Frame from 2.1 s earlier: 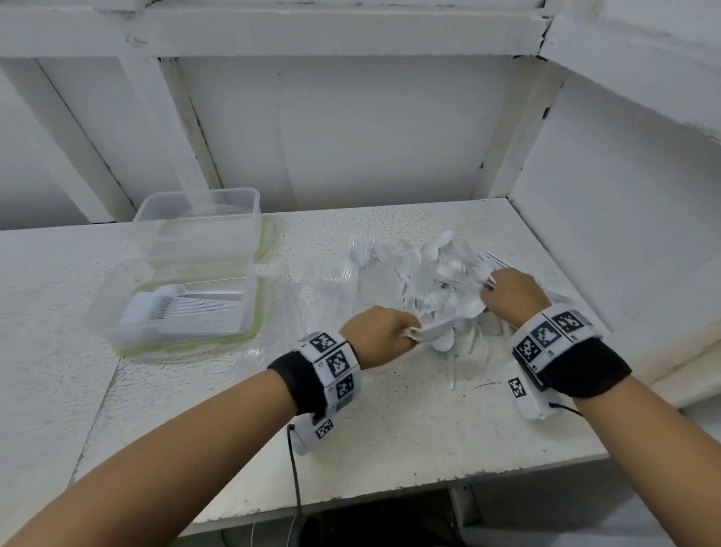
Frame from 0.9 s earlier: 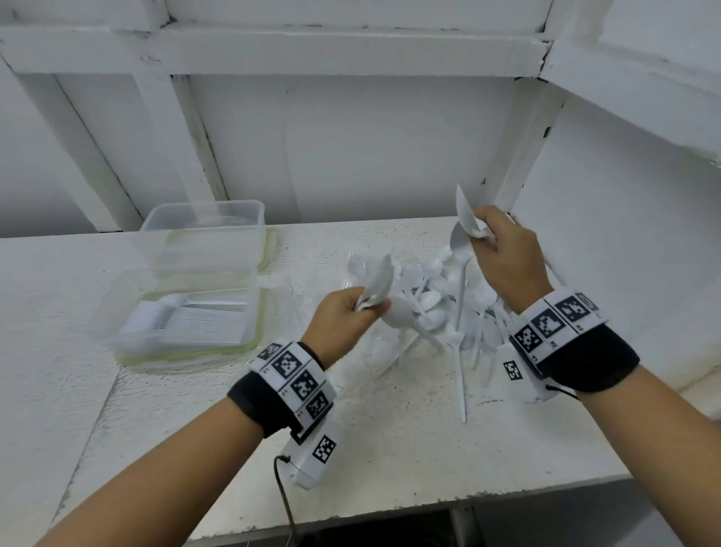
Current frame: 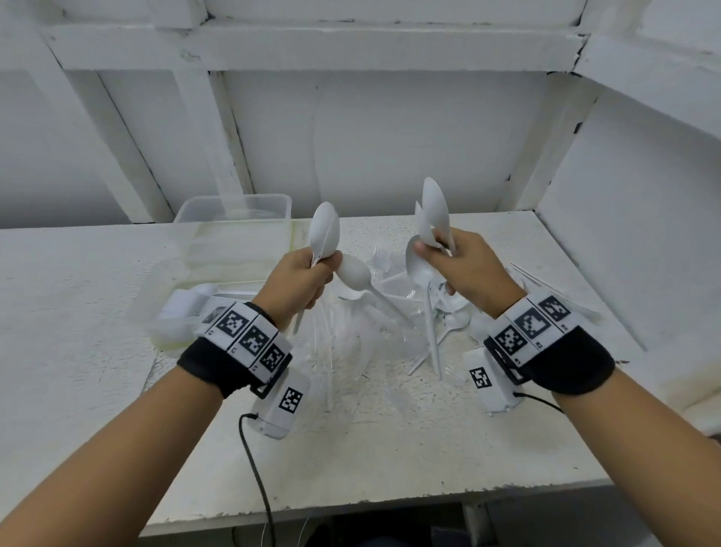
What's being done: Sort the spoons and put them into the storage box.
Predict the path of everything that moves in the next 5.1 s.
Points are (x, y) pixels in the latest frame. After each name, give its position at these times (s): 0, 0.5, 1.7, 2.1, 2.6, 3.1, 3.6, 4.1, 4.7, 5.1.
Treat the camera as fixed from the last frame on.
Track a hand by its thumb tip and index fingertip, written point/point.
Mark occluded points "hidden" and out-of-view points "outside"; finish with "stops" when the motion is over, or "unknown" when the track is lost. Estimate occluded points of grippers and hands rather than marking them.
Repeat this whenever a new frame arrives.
bunch of white plastic spoons: (323, 248) (309, 243) (318, 298) (320, 298) (323, 296) (316, 295) (330, 319) (310, 317) (300, 311) (298, 299)
small bunch of white plastic spoons: (434, 229) (375, 237) (366, 246) (363, 246) (358, 250) (350, 246) (334, 260) (341, 246) (321, 248) hidden
left hand: (336, 253)/(332, 271) (327, 246)/(340, 254) (316, 279)/(318, 298) (325, 279)/(331, 289) (320, 269)/(348, 286) (315, 280)/(339, 287) (314, 259)/(354, 273) (309, 270)/(316, 279) (291, 280)/(297, 265) (274, 247)/(306, 259)
right hand: (416, 238)/(420, 255) (345, 261)/(344, 275) (344, 257)/(346, 273) (342, 255)/(347, 274) (340, 258)/(340, 251) (341, 256)/(344, 275) (322, 266)/(332, 285) (335, 276)/(333, 275) (329, 268)/(325, 256) (302, 291)/(288, 275)

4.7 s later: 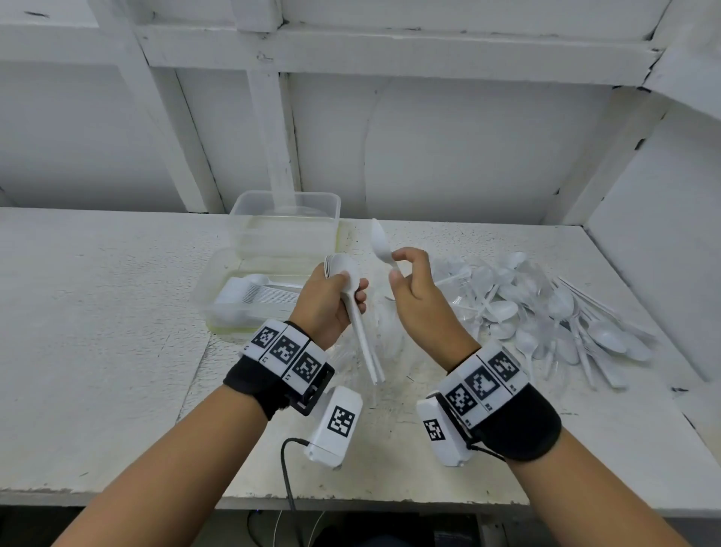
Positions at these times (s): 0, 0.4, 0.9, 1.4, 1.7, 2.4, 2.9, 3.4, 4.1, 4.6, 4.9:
bunch of white plastic spoons: (354, 307) (353, 295) (335, 273) (321, 258) (315, 242) (291, 243) (267, 272) hidden hidden hidden hidden
left hand: (347, 276)/(355, 262) (336, 243)/(361, 257) (316, 238)/(340, 257) (295, 225)/(304, 244) (261, 259)/(266, 266) (257, 273)/(260, 279) (250, 276)/(261, 281) (229, 251)/(236, 254) (212, 262)/(215, 252) (208, 260)/(210, 252) (221, 244)/(224, 235)
right hand: (391, 267)/(387, 255) (359, 287)/(347, 271) (347, 294)/(331, 255) (337, 267)/(319, 244) (333, 250)/(322, 230) (305, 248)/(297, 235) (288, 265)/(277, 262) (274, 284)/(270, 275) (280, 281)/(276, 276) (284, 274)/(280, 269) (306, 261)/(301, 256)

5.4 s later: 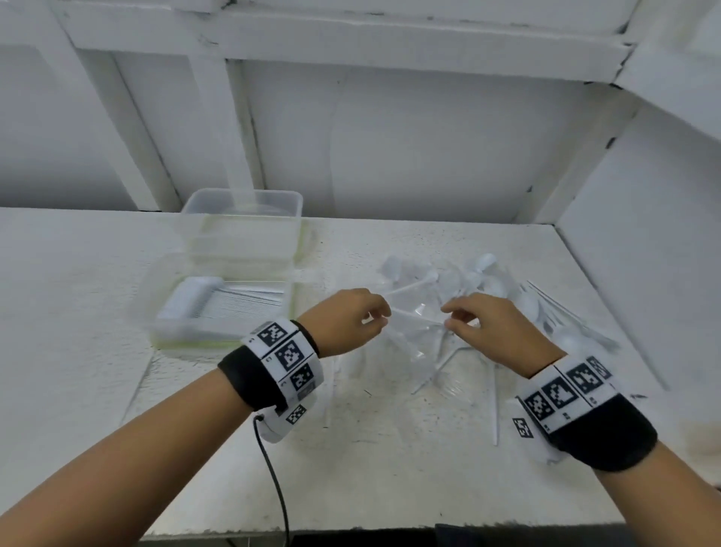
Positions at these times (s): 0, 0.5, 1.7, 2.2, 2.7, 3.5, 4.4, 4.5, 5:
bunch of white plastic spoons: hidden (391, 301) (370, 273) (355, 278) (434, 320) (454, 369) (451, 353) (455, 350) (431, 253)
small bunch of white plastic spoons: hidden hidden hidden (505, 290) (479, 341) (525, 313) (505, 308) (502, 299) (508, 284)
left hand: (385, 314)/(390, 310) (356, 301)/(352, 298) (381, 279)/(381, 283) (368, 281)/(364, 295) (426, 327)/(411, 341) (437, 369)/(424, 367) (438, 360)/(433, 358) (440, 356)/(438, 353) (423, 270)/(420, 282)
right hand: (446, 321)/(440, 309) (479, 341)/(472, 330) (382, 292)/(397, 313) (498, 301)/(501, 326) (491, 371)/(503, 381) (521, 341)/(511, 352) (499, 327)/(503, 343) (493, 318)/(489, 333) (502, 310)/(486, 314)

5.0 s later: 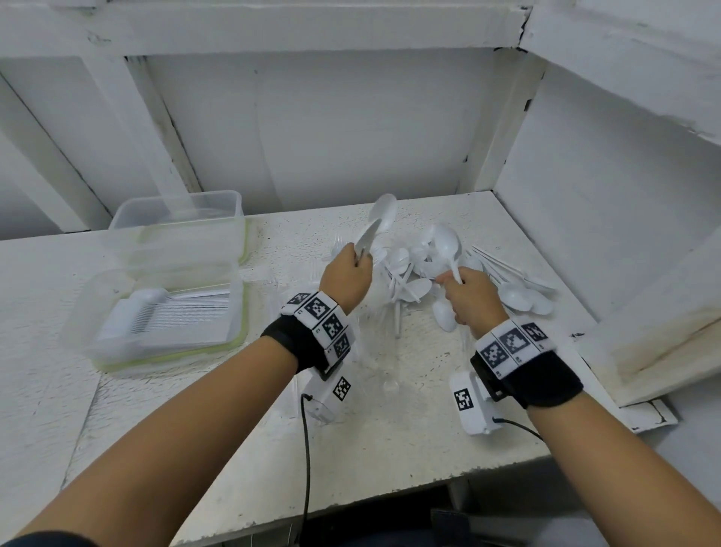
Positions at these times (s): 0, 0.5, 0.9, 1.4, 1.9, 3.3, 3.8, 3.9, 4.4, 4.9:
bunch of white plastic spoons: (373, 231) (357, 251) (392, 264) (416, 290) (422, 293) (294, 272) (281, 279) (285, 280) (282, 285) (279, 308)
small bunch of white plastic spoons: (449, 250) (393, 262) (452, 242) (452, 259) (469, 240) (349, 225) (336, 225) (332, 227) (331, 229) (312, 229)
left hand: (367, 250)/(367, 262) (358, 265)/(345, 284) (380, 276)/(384, 288) (403, 302)/(397, 291) (405, 297)/(401, 292) (290, 246)/(324, 280) (291, 276)/(296, 283) (295, 279)/(299, 281) (288, 290)/(293, 286) (276, 276)/(302, 315)
right hand: (447, 277)/(433, 282) (403, 285)/(410, 293) (466, 264)/(471, 282) (464, 277)/(465, 290) (470, 266)/(460, 272) (336, 253)/(341, 263) (322, 255)/(330, 268) (317, 257)/(323, 269) (316, 261)/(318, 258) (306, 261)/(311, 264)

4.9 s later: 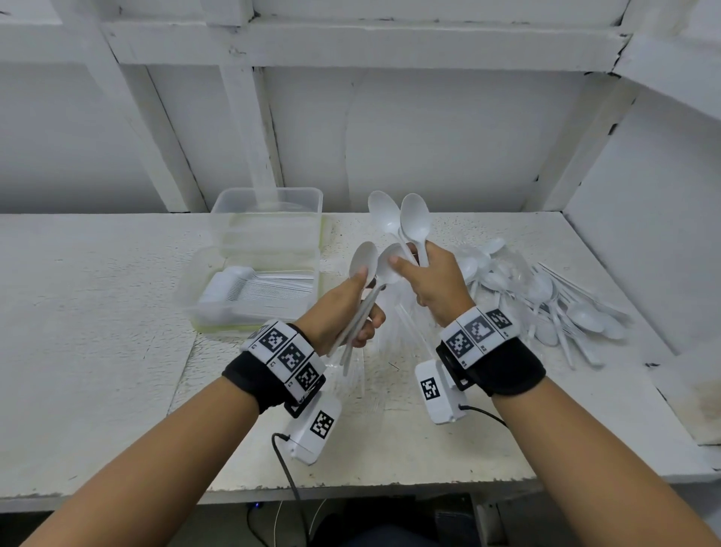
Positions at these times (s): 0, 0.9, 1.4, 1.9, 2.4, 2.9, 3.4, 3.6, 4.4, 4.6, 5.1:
bunch of white plastic spoons: (365, 293) (364, 307) (361, 287) (362, 278) (355, 283) (359, 285) (361, 287) (365, 285) (359, 280) (349, 277) (340, 272)
small bunch of white plastic spoons: (403, 226) (392, 228) (413, 234) (396, 257) (398, 251) (379, 248) (399, 235) (390, 244) hidden hidden hidden
left hand: (367, 264)/(385, 302) (370, 265)/(394, 298) (365, 277)/(376, 283) (368, 269)/(385, 278) (363, 274)/(369, 280) (373, 274)/(377, 273) (374, 278)/(378, 283) (379, 279)/(381, 282) (377, 276)/(387, 281) (368, 272)/(382, 280) (353, 260)/(357, 268)
right hand: (393, 254)/(399, 257) (383, 260)/(387, 254) (413, 248)/(411, 257) (383, 276)/(375, 282) (396, 267)/(404, 269) (376, 268)/(381, 284) (398, 253)/(392, 252) (398, 259)/(395, 254) (388, 251)/(361, 252) (372, 281)/(374, 266) (361, 289)/(353, 280)

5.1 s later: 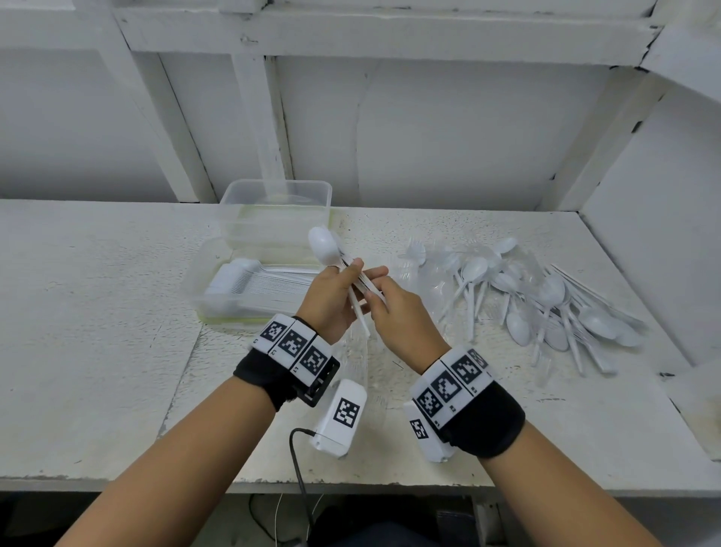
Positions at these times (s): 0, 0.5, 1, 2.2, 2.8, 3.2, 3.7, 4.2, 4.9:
bunch of white plastic spoons: (346, 268) (350, 261) (354, 263) (323, 271) (310, 241) (297, 232) (287, 234) (264, 251) (255, 263)
left hand: (360, 256)/(364, 265) (351, 261)/(369, 259) (355, 255)/(371, 257) (285, 223)/(299, 240) (247, 200)/(261, 216) (250, 252)/(259, 254) (247, 257)/(250, 264) (241, 261)/(251, 265) (227, 248)/(235, 249)
right hand: (366, 286)/(359, 277) (365, 285)/(363, 281) (366, 283)/(360, 278) (339, 283)/(337, 283) (327, 248)/(325, 243) (314, 237)/(312, 232) (302, 237)/(302, 233) (292, 238)/(286, 235) (278, 259)/(271, 258)

